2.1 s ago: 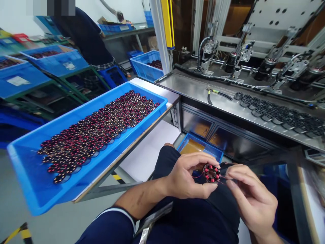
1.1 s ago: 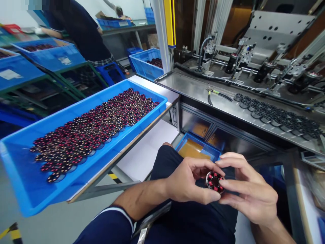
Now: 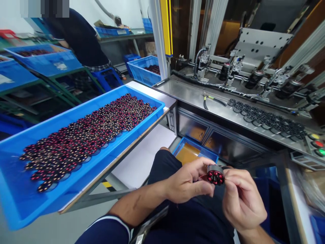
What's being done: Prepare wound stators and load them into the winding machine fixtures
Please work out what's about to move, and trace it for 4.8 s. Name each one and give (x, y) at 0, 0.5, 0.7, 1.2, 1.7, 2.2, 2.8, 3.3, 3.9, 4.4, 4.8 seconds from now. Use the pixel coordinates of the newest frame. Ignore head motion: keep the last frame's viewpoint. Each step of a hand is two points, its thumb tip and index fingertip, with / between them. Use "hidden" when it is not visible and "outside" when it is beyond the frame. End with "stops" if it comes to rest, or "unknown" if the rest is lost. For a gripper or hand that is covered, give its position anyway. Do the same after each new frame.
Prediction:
red-wire wound stator: (215, 175) (217, 171) (216, 177) (218, 174) (218, 180) (216, 184) (221, 182) (218, 178) (222, 172) (221, 174) (225, 184)
left hand: (214, 195)/(219, 171) (205, 183)/(213, 172) (198, 188)/(203, 163) (217, 194)/(216, 170) (220, 201)/(218, 173) (205, 200)/(209, 174) (221, 188)/(221, 176) (210, 204)/(207, 167) (213, 185)/(210, 161) (218, 196)/(216, 168) (220, 177)/(233, 184)
right hand: (225, 181)/(224, 181) (229, 174)/(227, 177) (227, 177)/(225, 181) (229, 181)/(227, 184) (222, 173)/(220, 181) (227, 186)/(225, 186) (229, 193)/(237, 175) (237, 185)/(234, 187) (243, 182)/(240, 184) (244, 180)/(241, 184) (242, 187)/(241, 189)

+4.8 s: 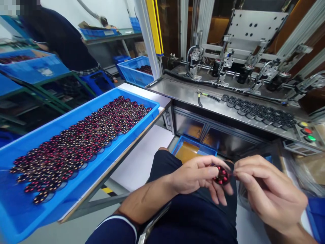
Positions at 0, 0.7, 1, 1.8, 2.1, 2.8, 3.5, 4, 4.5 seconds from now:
red-wire wound stator: (221, 175) (220, 168) (213, 156) (220, 166) (217, 166) (215, 167) (212, 167) (198, 167) (184, 151)
left hand: (217, 169)/(230, 174) (220, 179)/(218, 163) (213, 168)/(208, 155) (220, 183)/(218, 153) (223, 184)/(222, 157) (218, 177)/(228, 158) (214, 175)/(224, 163) (203, 182)/(207, 162) (186, 154)/(187, 144)
right hand: (237, 176)/(236, 178) (233, 169)/(233, 170) (221, 170)/(220, 178) (218, 174)/(225, 162) (220, 180)/(226, 167) (241, 179)/(240, 169) (222, 187)/(232, 178) (223, 166)/(222, 167) (199, 100)/(207, 90)

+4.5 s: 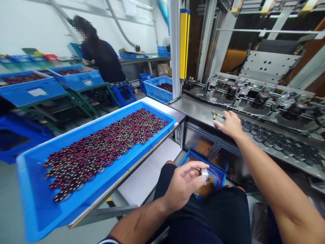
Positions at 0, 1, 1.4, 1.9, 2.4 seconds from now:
red-wire wound stator: (204, 175) (195, 168) (227, 179) (230, 186) (229, 189)
green and black cutting pliers: (218, 117) (248, 150) (240, 212) stops
left hand: (207, 179)/(207, 168) (201, 169)/(200, 162) (233, 188)/(230, 172) (237, 199)/(233, 180) (231, 194)/(233, 183)
right hand: (215, 121)/(223, 112) (241, 158)/(239, 146) (230, 228)/(234, 204) (228, 223)/(232, 199) (232, 222)/(234, 200)

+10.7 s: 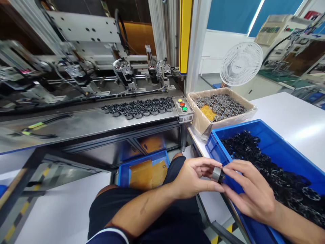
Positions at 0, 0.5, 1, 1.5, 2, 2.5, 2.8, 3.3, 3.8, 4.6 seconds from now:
silver stator core: (216, 174) (215, 176) (214, 177) (213, 177) (221, 177) (209, 166) (200, 166) (212, 169) (214, 177) (214, 179)
black plastic stator end cap: (221, 176) (222, 179) (220, 180) (219, 179) (217, 182) (207, 169) (196, 167) (207, 168) (209, 175) (210, 177)
black plastic stator end cap: hidden hidden hidden hidden hidden hidden hidden (220, 173) (221, 178) (221, 181)
left hand: (222, 200)/(221, 167) (223, 202)/(221, 170) (222, 202)/(220, 171) (221, 203)/(219, 170) (214, 185)/(221, 168) (213, 161)/(212, 161) (210, 174)/(208, 157) (220, 187)/(221, 162) (227, 201)/(224, 169) (225, 214)/(224, 171)
right hand: (227, 181)/(223, 172) (226, 182)/(222, 174) (226, 183)/(221, 175) (225, 185)/(221, 177) (217, 195)/(221, 169) (244, 149)/(241, 147) (241, 149)/(244, 153) (225, 181)/(223, 174) (226, 182)/(221, 174) (225, 184)/(222, 176)

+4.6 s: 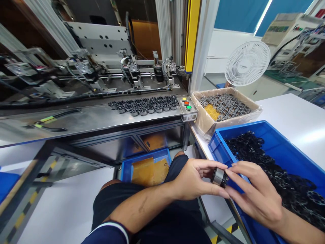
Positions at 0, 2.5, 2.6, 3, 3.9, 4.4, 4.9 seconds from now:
silver stator core: (218, 177) (104, 107) stops
silver stator core: hidden hidden (218, 116) (215, 171) (221, 177) (213, 159) (212, 165)
black plastic stator end cap: hidden hidden (246, 149) (228, 174) (226, 180) (214, 164) (206, 165)
left hand: (228, 211)/(228, 170) (221, 107)/(215, 107) (220, 122)/(216, 117) (223, 201)/(227, 162) (229, 206)/(229, 172) (213, 164)/(217, 154) (217, 177)/(222, 158)

